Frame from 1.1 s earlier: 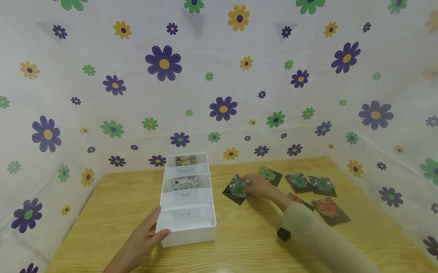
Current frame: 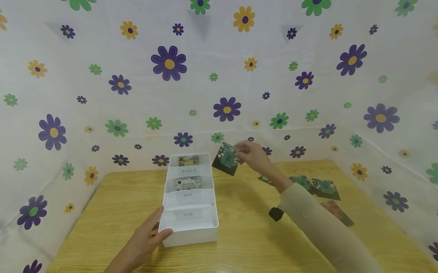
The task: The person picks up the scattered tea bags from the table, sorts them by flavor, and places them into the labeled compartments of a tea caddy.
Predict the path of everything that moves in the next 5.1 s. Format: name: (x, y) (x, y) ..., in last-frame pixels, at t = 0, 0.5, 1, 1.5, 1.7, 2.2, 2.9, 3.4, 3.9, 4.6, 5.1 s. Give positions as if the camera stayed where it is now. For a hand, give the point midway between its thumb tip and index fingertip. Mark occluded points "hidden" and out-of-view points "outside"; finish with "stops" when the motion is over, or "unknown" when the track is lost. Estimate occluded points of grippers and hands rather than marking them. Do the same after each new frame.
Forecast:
dark green tea bag with white flowers: (227, 159) (212, 150) (198, 160) (191, 167) (190, 170) stops
right hand: (235, 151) (220, 143) (206, 151) (198, 161) (196, 165) (198, 165) (216, 156) (245, 149) (266, 151) (271, 161) (268, 169)

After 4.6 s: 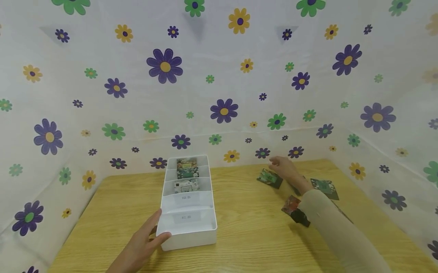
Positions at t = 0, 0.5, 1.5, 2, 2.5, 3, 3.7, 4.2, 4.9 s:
light green tea bag: (270, 178) (269, 178) (272, 183) (271, 186) (268, 184) (263, 184) (234, 172) (214, 155) (196, 153)
right hand: (269, 162) (267, 170) (264, 178) (266, 179) (266, 174) (263, 170) (239, 160) (223, 147) (206, 145)

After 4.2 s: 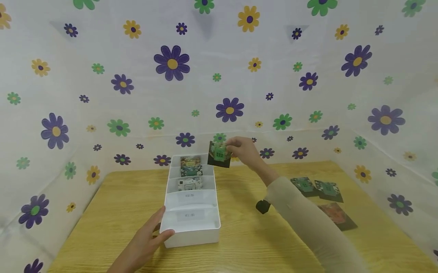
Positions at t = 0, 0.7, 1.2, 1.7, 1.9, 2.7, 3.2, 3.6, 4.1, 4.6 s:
light green tea bag: (220, 154) (201, 151) (194, 158) (190, 161) stops
right hand: (227, 146) (210, 144) (201, 151) (199, 156) (198, 158) (205, 153) (224, 150) (244, 149) (273, 147) (294, 150)

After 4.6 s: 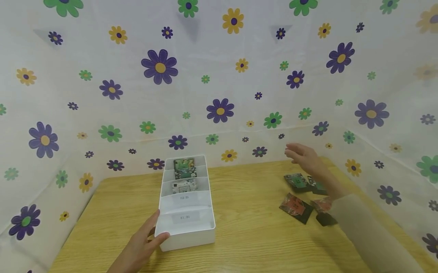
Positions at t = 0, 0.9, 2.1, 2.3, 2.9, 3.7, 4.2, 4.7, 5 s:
dark green tea bag: (298, 182) (298, 182) (294, 183) (294, 181) (282, 172) (250, 169) (221, 175) (201, 184) (192, 191)
right hand: (285, 148) (296, 168) (292, 176) (292, 173) (285, 162) (254, 160) (225, 165) (206, 173) (199, 180)

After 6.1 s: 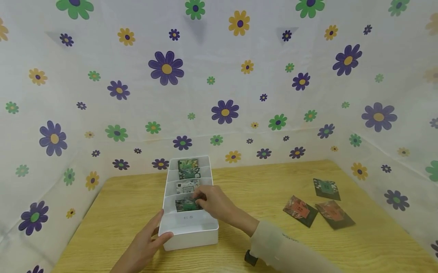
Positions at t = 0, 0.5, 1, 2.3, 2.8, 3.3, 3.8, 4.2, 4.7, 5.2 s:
red and black tea bag: (300, 211) (300, 211) (300, 211) (300, 211) (300, 211) (299, 211) (298, 214) (296, 215) (281, 204) (258, 200)
right hand: (197, 199) (199, 192) (219, 184) (288, 181) (294, 192) (293, 200) (291, 204) (289, 204) (278, 191) (258, 188)

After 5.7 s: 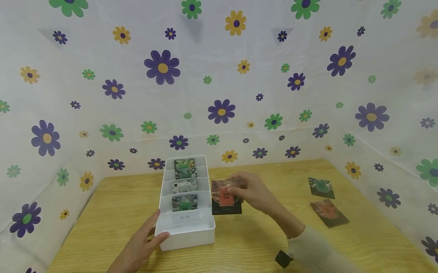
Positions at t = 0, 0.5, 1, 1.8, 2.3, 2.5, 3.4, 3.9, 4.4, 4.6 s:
red and black tea bag: (227, 197) (199, 206) (192, 216) (184, 225) (184, 223) stops
right hand: (227, 185) (204, 194) (195, 205) (191, 218) (191, 215) (192, 214) (214, 195) (250, 182) (290, 176) (302, 176)

